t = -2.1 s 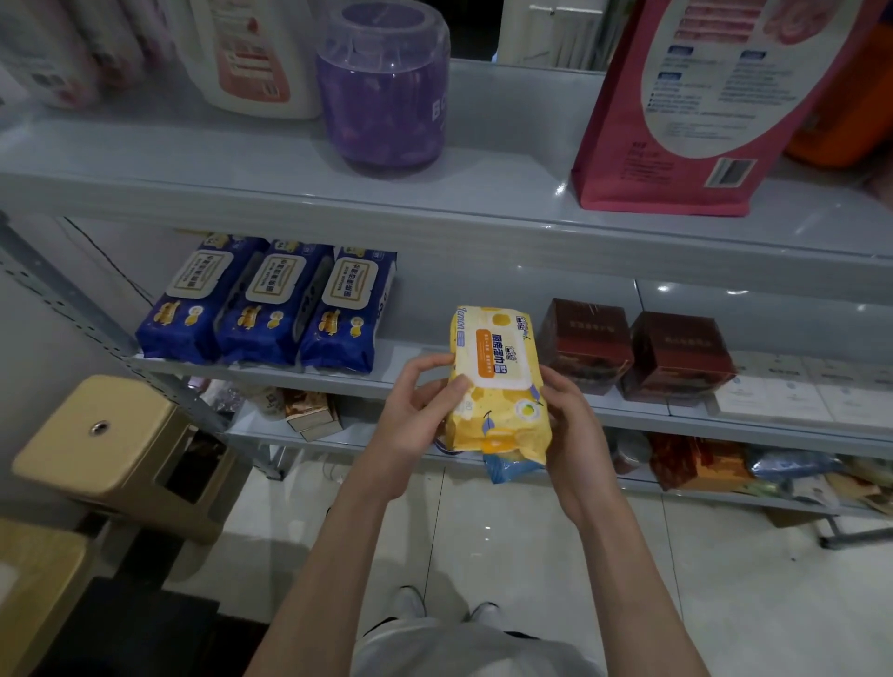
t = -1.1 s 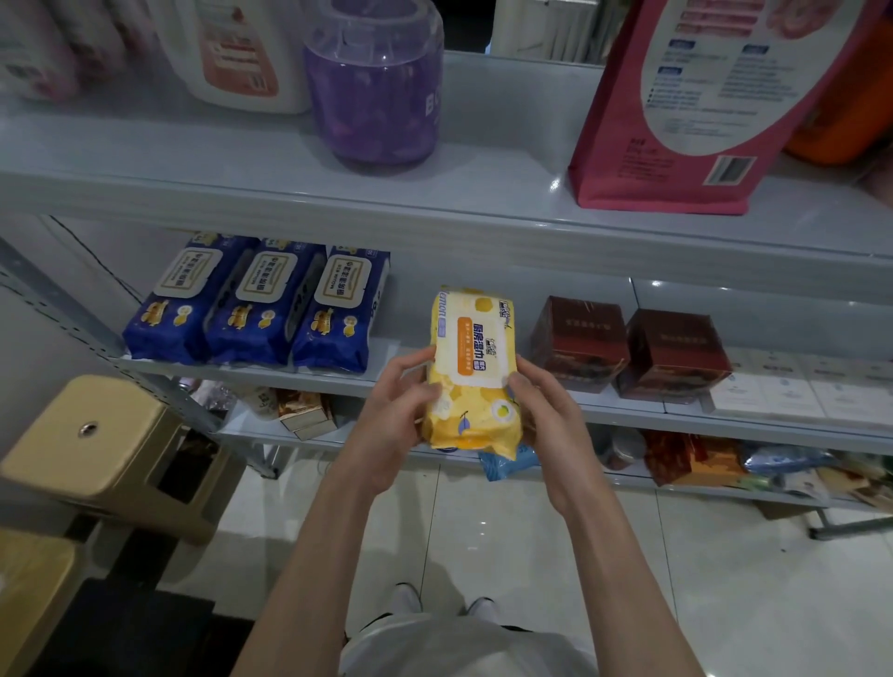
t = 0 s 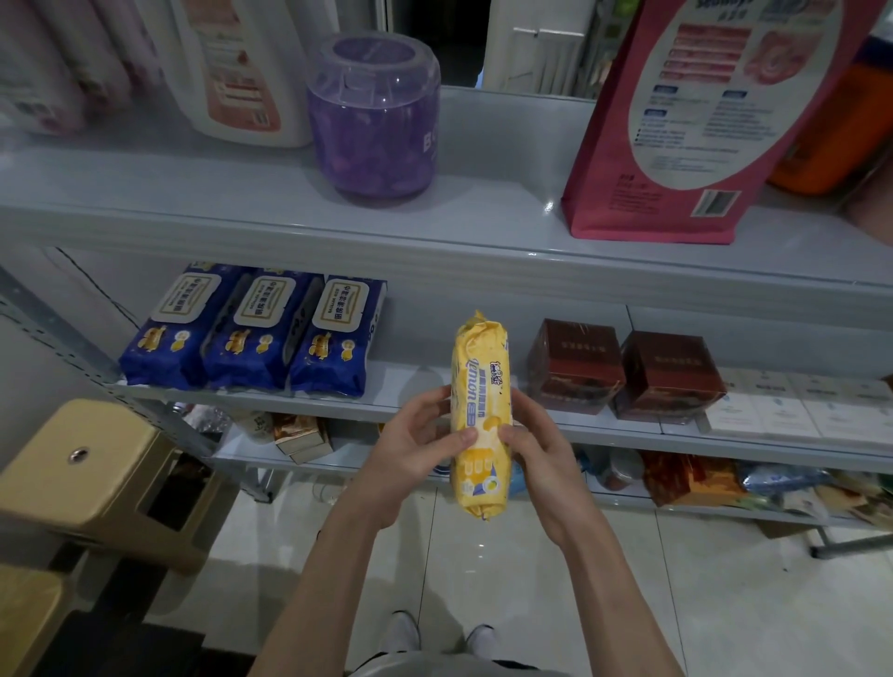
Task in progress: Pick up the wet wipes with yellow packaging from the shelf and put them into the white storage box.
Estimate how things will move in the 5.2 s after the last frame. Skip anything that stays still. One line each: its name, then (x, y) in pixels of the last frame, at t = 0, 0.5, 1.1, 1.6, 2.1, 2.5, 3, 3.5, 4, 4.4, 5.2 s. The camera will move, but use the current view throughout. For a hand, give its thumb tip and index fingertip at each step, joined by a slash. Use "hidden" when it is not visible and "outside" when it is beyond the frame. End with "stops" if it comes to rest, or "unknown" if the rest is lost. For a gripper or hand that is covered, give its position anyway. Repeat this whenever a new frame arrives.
yellow wet wipes pack: (481, 415) (484, 406) (476, 408) (487, 405) (483, 406) (481, 395) (485, 406) (491, 399) (486, 398) (466, 401) (496, 388)
left hand: (474, 437)/(462, 394) (479, 438)/(456, 385) (471, 419)/(453, 379) (467, 394)/(471, 373) (459, 380)/(482, 383) (475, 409)/(462, 367) (459, 398)/(452, 380) (472, 423)/(454, 375) (465, 417)/(448, 376) (443, 409)/(440, 382) (452, 375)/(461, 367)
right hand: (498, 427)/(502, 389) (500, 427)/(505, 383) (489, 428)/(501, 380) (521, 402)/(510, 382) (514, 398)/(511, 374) (514, 392)/(502, 387) (515, 417)/(522, 386) (512, 419)/(530, 381) (508, 420)/(528, 373) (491, 427)/(507, 363) (540, 390)/(525, 375)

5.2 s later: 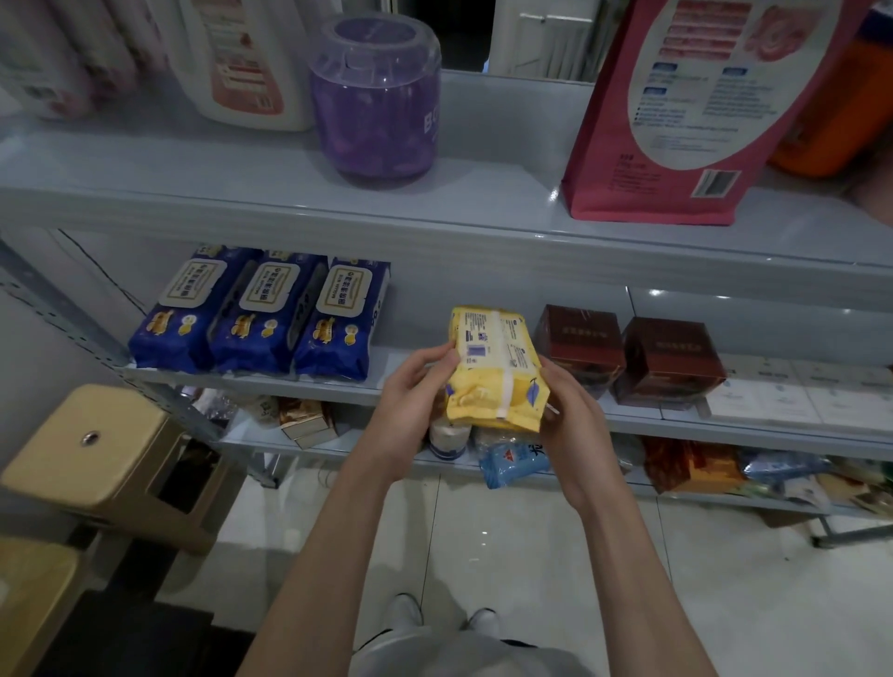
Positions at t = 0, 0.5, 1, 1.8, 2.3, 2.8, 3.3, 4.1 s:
yellow wet wipes pack: (495, 368) (482, 372) (483, 375) (489, 387) (490, 393) (473, 391) (481, 384) (484, 384)
left hand: (452, 355)/(461, 348) (443, 354)/(460, 357) (465, 376)/(452, 344) (479, 396)/(466, 365) (475, 409)/(462, 374) (468, 394)/(452, 366) (458, 385)/(460, 363) (448, 356)/(467, 363)
right hand: (539, 371)/(524, 357) (528, 371)/(520, 351) (496, 381)/(511, 379) (505, 397)/(504, 366) (506, 409)/(503, 372) (489, 402)/(502, 370) (499, 390)/(506, 363) (512, 375)/(501, 355)

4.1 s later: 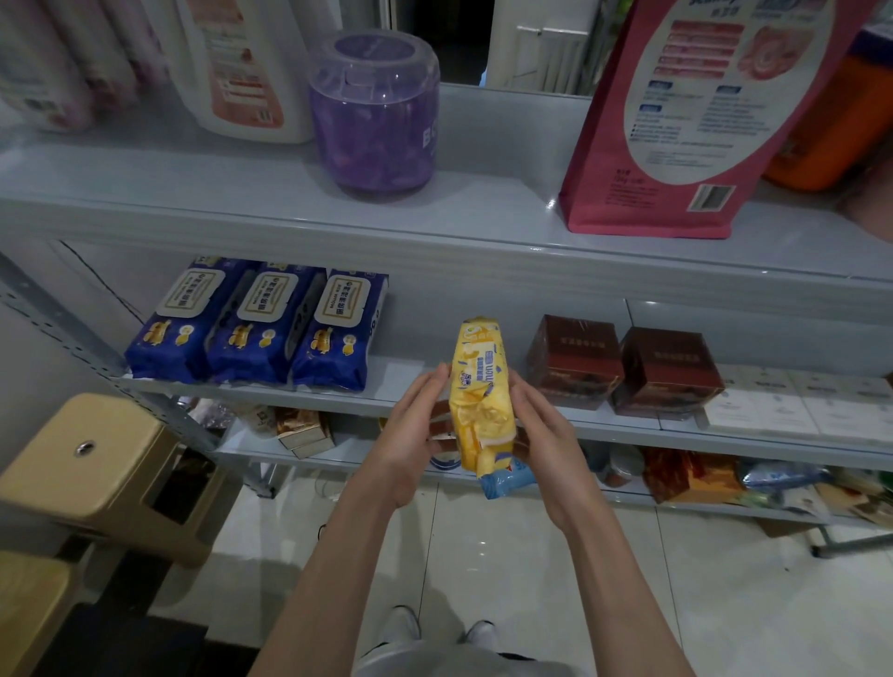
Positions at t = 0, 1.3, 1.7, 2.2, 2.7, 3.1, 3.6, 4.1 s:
yellow wet wipes pack: (483, 396) (487, 386) (491, 372) (495, 388) (474, 370) (483, 371) (476, 392) (471, 387)
left hand: (446, 368)/(466, 375) (459, 377)/(464, 374) (464, 376)/(465, 356) (468, 397)/(466, 354) (447, 377)/(450, 357) (455, 376)/(462, 350) (452, 371)/(461, 365) (461, 384)/(445, 364)
right hand: (511, 387)/(499, 367) (512, 385)/(499, 370) (513, 392)/(501, 366) (517, 397)/(507, 366) (498, 393)/(498, 351) (516, 374)/(505, 354) (492, 391)/(495, 356) (495, 397)/(496, 363)

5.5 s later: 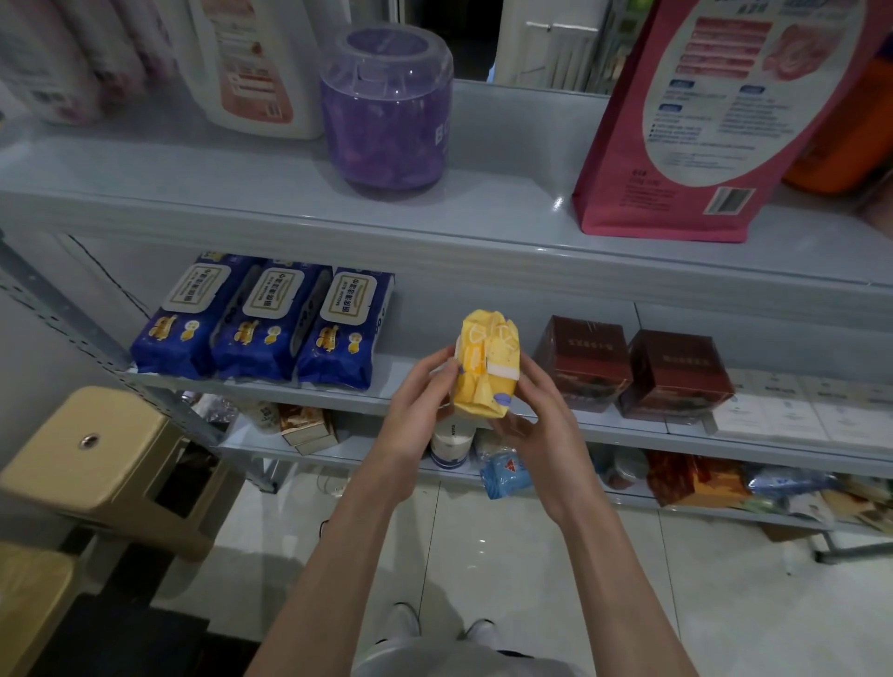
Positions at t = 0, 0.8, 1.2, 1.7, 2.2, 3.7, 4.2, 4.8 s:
yellow wet wipes pack: (487, 364) (488, 398) (479, 400) (489, 425) (491, 413) (485, 349) stops
left hand: (455, 361)/(464, 348) (468, 378)/(449, 366) (476, 413)/(455, 373) (483, 446)/(469, 391) (483, 442)/(475, 392) (460, 384)/(454, 364) (377, 445)/(378, 415) (383, 475)/(384, 459)
right hand: (511, 377)/(502, 349) (525, 378)/(508, 363) (516, 384)/(505, 382) (505, 446)/(516, 413) (505, 449)/(517, 402) (505, 393)/(509, 375) (517, 450)/(512, 431) (565, 492)/(559, 475)

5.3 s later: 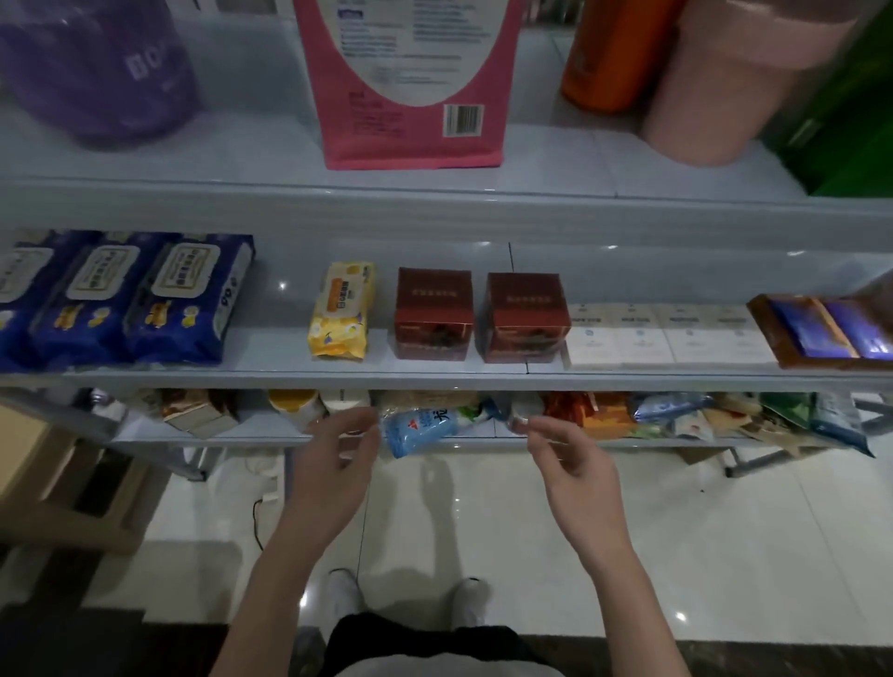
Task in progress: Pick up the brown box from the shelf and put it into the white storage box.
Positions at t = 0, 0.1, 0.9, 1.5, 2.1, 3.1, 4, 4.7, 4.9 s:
brown ginseng tea box: (434, 314) (434, 314) (436, 310) (429, 321) (429, 337) (386, 354) (421, 335) (396, 346) (392, 346)
left hand: (371, 426)/(375, 409) (388, 426)/(391, 410) (402, 335)/(384, 322) (408, 340)/(392, 312) (392, 349)/(372, 313) (366, 375)/(338, 338) (382, 370)/(353, 326) (357, 363)/(355, 343) (352, 367)/(347, 347)
right hand: (534, 435)/(528, 422) (549, 430)/(542, 417) (450, 350)/(475, 327) (447, 339)/(454, 310) (468, 351)/(479, 314) (425, 383)/(440, 341) (463, 367)/(474, 331) (441, 388)/(447, 329) (431, 382)/(441, 330)

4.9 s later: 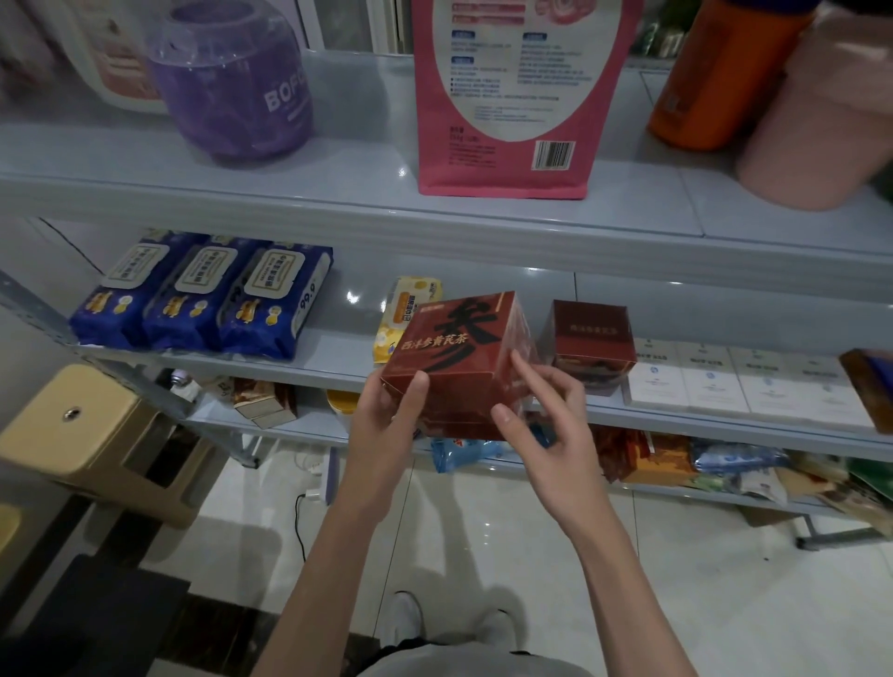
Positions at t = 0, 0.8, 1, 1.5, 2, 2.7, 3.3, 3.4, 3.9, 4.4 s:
brown ginseng tea box: (460, 363) (466, 359) (458, 357) (480, 361) (458, 363) (492, 343) (474, 358) (461, 361) (486, 353) (466, 351)
left hand: (422, 378)/(417, 359) (431, 375)/(431, 353) (434, 373)/(416, 334) (464, 383)/(431, 328) (442, 381)/(404, 339) (448, 372)/(430, 330) (453, 375)/(422, 333) (436, 372)/(411, 337) (425, 367)/(436, 343) (437, 375)/(434, 347)
right hand: (499, 402)/(512, 353) (553, 380)/(535, 362) (530, 382)/(523, 355) (521, 388)/(515, 362) (493, 398)/(517, 351) (518, 394)/(542, 348) (521, 393)/(538, 340) (513, 396)/(526, 342) (540, 377)/(545, 369) (560, 365)/(529, 355)

